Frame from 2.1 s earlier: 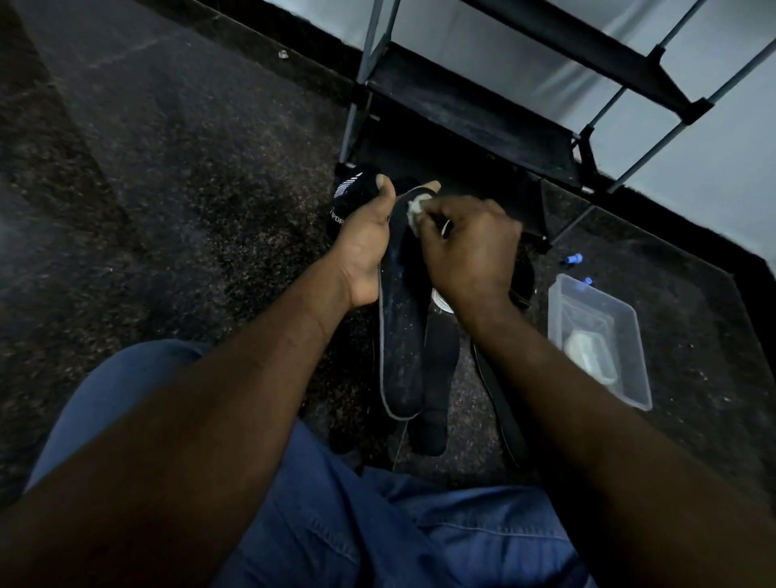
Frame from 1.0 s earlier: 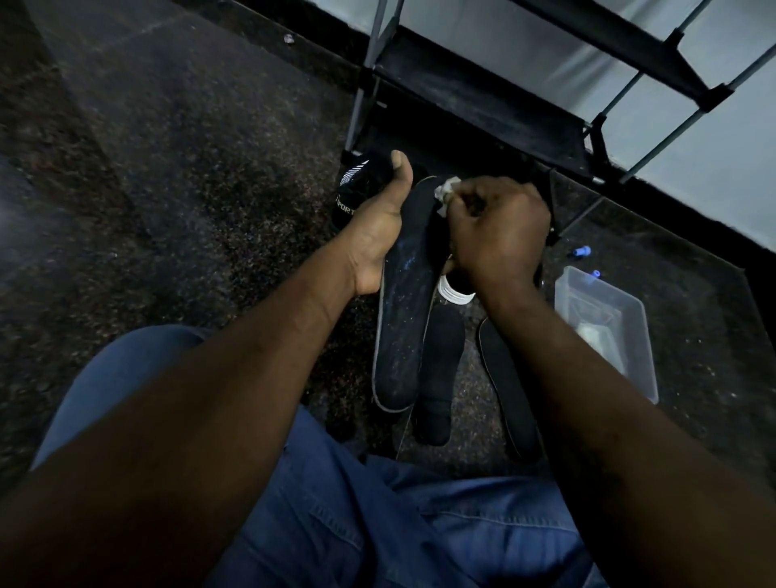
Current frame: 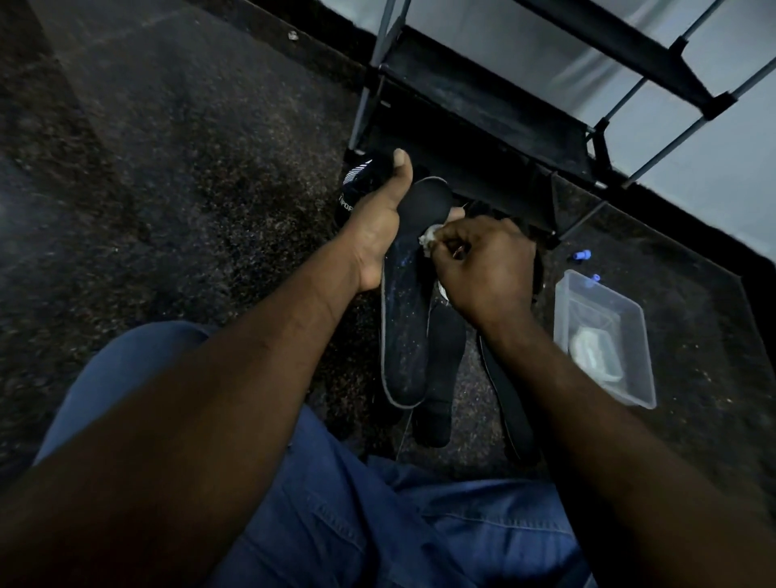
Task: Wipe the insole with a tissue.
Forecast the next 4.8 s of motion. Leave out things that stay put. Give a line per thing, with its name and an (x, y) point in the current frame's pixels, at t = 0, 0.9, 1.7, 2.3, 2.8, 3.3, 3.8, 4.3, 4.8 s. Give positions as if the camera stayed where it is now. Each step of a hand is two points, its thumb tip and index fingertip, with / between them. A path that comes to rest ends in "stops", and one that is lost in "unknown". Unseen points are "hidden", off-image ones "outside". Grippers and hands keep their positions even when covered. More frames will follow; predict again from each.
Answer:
crumpled white tissue: (430, 238) (437, 201) (442, 194) (440, 190) (437, 238) (399, 235) (438, 194) (439, 220) (435, 188)
left hand: (406, 153)/(446, 214) (407, 164)/(454, 208) (426, 172)/(454, 212) (426, 171)/(451, 210) (413, 173)/(450, 216) (375, 154)/(440, 204) (428, 175)/(451, 217) (413, 174)/(444, 208) (413, 174)/(449, 207)
right hand: (437, 237)/(436, 236) (438, 197)/(438, 200) (444, 199)/(443, 196) (446, 193)/(448, 189) (443, 245)/(441, 244) (407, 244)/(403, 244) (449, 201)/(449, 199) (447, 222)/(447, 225) (436, 193)/(438, 190)

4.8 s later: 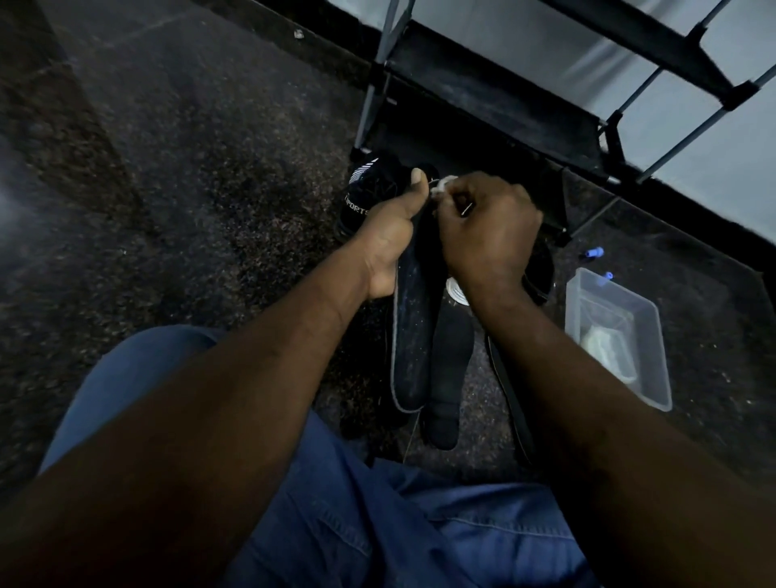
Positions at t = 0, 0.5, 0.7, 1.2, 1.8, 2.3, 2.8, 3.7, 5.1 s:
black insole with pale edge: (416, 297) (418, 296) (430, 295) (420, 291) (418, 289) (425, 298) (424, 288) (432, 247) (416, 258)
crumpled white tissue: (443, 186) (450, 184) (449, 190) (421, 221) (418, 234) (435, 193) (440, 240) (480, 232) (417, 199)
left hand: (420, 172)/(457, 205) (423, 170)/(461, 207) (420, 172)/(456, 205) (404, 169)/(449, 205) (401, 170)/(447, 197) (416, 178)/(450, 206) (405, 169)/(447, 199) (410, 160)/(474, 201) (395, 162)/(456, 208)
right hand: (444, 191)/(445, 188) (456, 191)/(457, 183) (453, 196)/(456, 189) (423, 242)/(423, 237) (424, 249)/(424, 244) (436, 202)/(437, 200) (447, 242)/(443, 240) (491, 229)/(492, 228) (426, 198)/(418, 185)

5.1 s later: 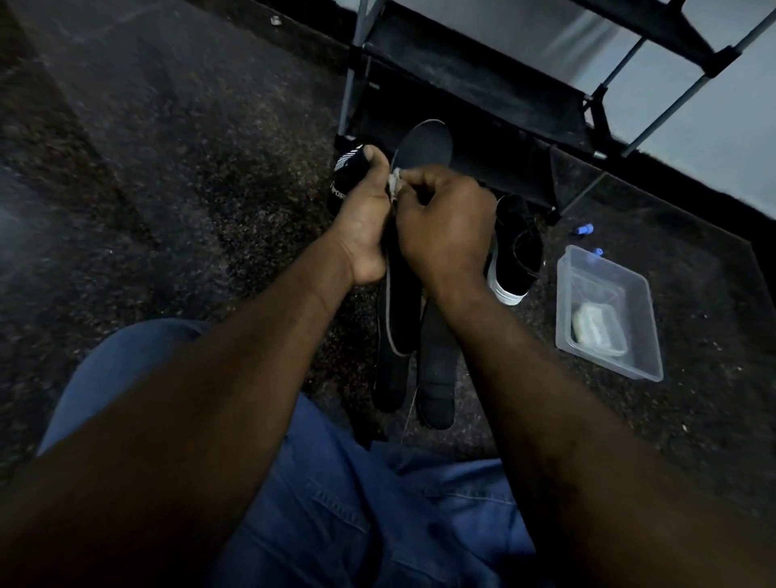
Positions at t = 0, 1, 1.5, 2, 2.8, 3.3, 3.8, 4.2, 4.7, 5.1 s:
crumpled white tissue: (395, 183) (389, 197) (435, 202) (392, 214) (398, 221) (381, 216) (404, 187) (410, 219) (441, 174) (398, 249)
left hand: (372, 147)/(436, 190) (364, 147)/(429, 193) (382, 141)/(460, 187) (380, 144)/(431, 185) (381, 149)/(434, 190) (372, 149)/(424, 187) (380, 152)/(432, 191) (374, 146)/(436, 190) (402, 151)/(452, 188) (393, 151)/(442, 189)
right hand: (404, 181)/(396, 168) (400, 200)/(387, 190) (445, 189)/(440, 190) (397, 213)/(392, 207) (405, 214)/(402, 214) (390, 225)/(379, 222) (412, 181)/(408, 184) (421, 215)/(416, 213) (455, 172)/(450, 164) (414, 234)/(401, 231)

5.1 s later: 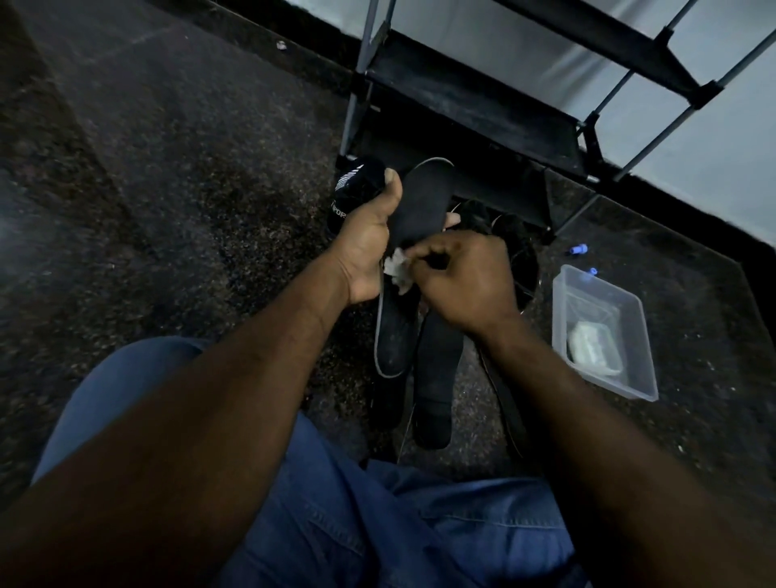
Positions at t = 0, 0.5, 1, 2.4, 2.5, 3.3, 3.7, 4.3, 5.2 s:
black insole with pale edge: (405, 261) (401, 279) (399, 280) (410, 281) (413, 284) (403, 262) (416, 247) (417, 254) (415, 262)
crumpled white tissue: (399, 269) (394, 262) (400, 244) (456, 193) (432, 202) (419, 277) (437, 262) (469, 180) (435, 195)
left hand: (395, 175)/(442, 211) (394, 178)/(437, 221) (399, 176)/(435, 217) (404, 183)/(448, 215) (408, 185)/(453, 218) (380, 171)/(438, 200) (402, 182)/(448, 214) (423, 191)/(461, 217) (430, 192)/(461, 219)
right hand: (415, 256)/(403, 251) (408, 254)/(397, 249) (413, 241)/(402, 236) (473, 190)/(463, 183) (448, 199)/(440, 187) (430, 273)/(425, 269) (450, 256)/(446, 252) (474, 183)/(474, 172) (451, 208)/(445, 200)

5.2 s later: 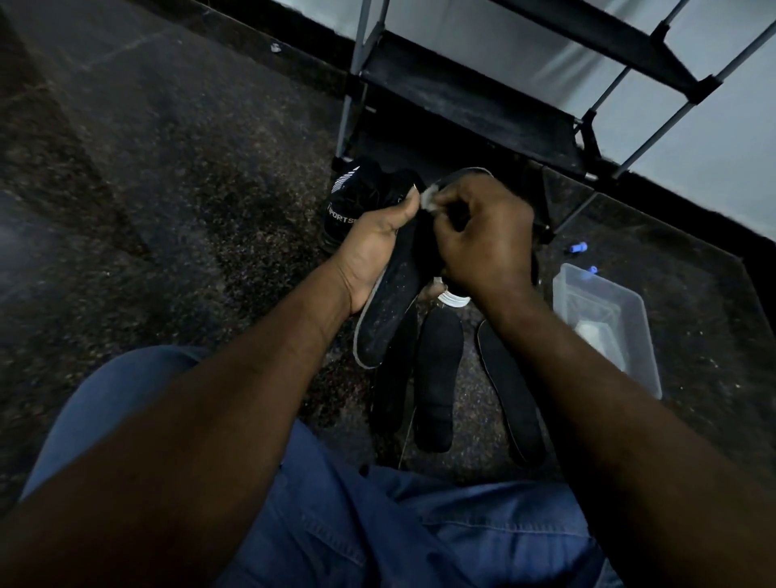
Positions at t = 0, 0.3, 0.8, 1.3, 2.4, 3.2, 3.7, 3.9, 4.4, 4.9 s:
black insole with pale edge: (410, 265) (408, 262) (411, 261) (406, 251) (401, 236) (405, 241) (407, 228) (401, 225) (399, 236) (406, 241)
crumpled white tissue: (429, 198) (462, 191) (490, 193) (422, 234) (386, 255) (416, 215) (425, 205) (382, 243) (401, 226) (428, 198)
left hand: (423, 194)/(456, 221) (421, 192)/(462, 227) (416, 193)/(465, 229) (405, 187)/(446, 204) (382, 177)/(434, 198) (387, 178)/(431, 202) (379, 173)/(432, 196) (368, 172)/(420, 194) (375, 179)/(415, 202) (390, 182)/(416, 200)
right hand: (446, 211)/(439, 203) (480, 209)/(471, 199) (497, 195)/(501, 194) (427, 235)/(428, 234) (393, 254)/(389, 245) (421, 215)/(420, 208) (427, 203)/(429, 199) (387, 253)/(379, 242) (404, 232)/(397, 222) (431, 199)/(431, 192)

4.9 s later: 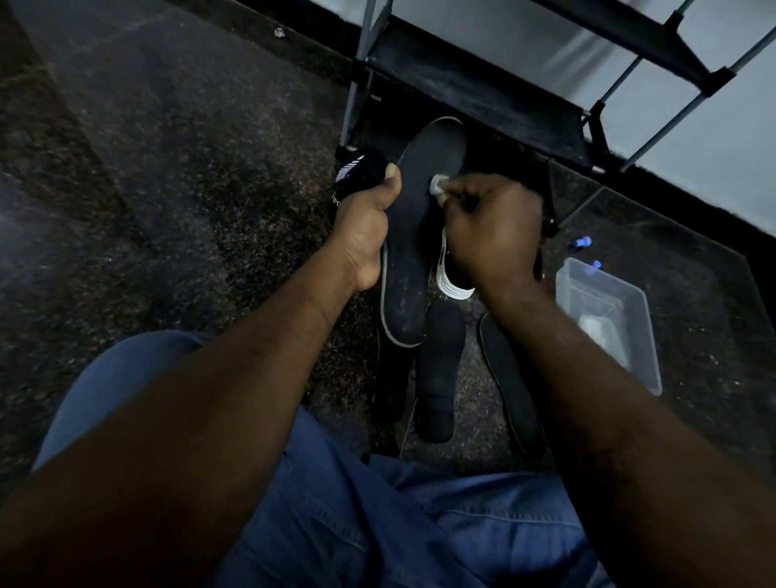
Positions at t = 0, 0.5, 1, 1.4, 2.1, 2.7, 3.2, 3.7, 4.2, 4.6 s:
black insole with pale edge: (413, 230) (414, 236) (411, 238) (412, 228) (449, 191) (443, 200) (440, 206) (443, 192) (441, 199) (440, 213)
crumpled white tissue: (438, 186) (438, 173) (448, 185) (395, 255) (442, 228) (469, 209) (482, 181) (416, 211) (422, 215) (451, 204)
left hand: (399, 170)/(425, 189) (402, 177)/(432, 194) (404, 178)/(431, 196) (395, 171)/(422, 194) (419, 172)/(471, 204) (425, 185)/(463, 206) (432, 183)/(464, 208) (427, 170)/(457, 200) (431, 172)/(460, 204) (433, 170)/(460, 210)
right hand: (441, 187)/(440, 180) (440, 172)/(439, 171) (448, 175)/(451, 181) (401, 258)/(396, 255) (449, 231)/(444, 228) (479, 226)/(474, 194) (475, 183)/(497, 166) (427, 224)/(419, 210) (432, 221)/(425, 212) (466, 203)/(460, 193)

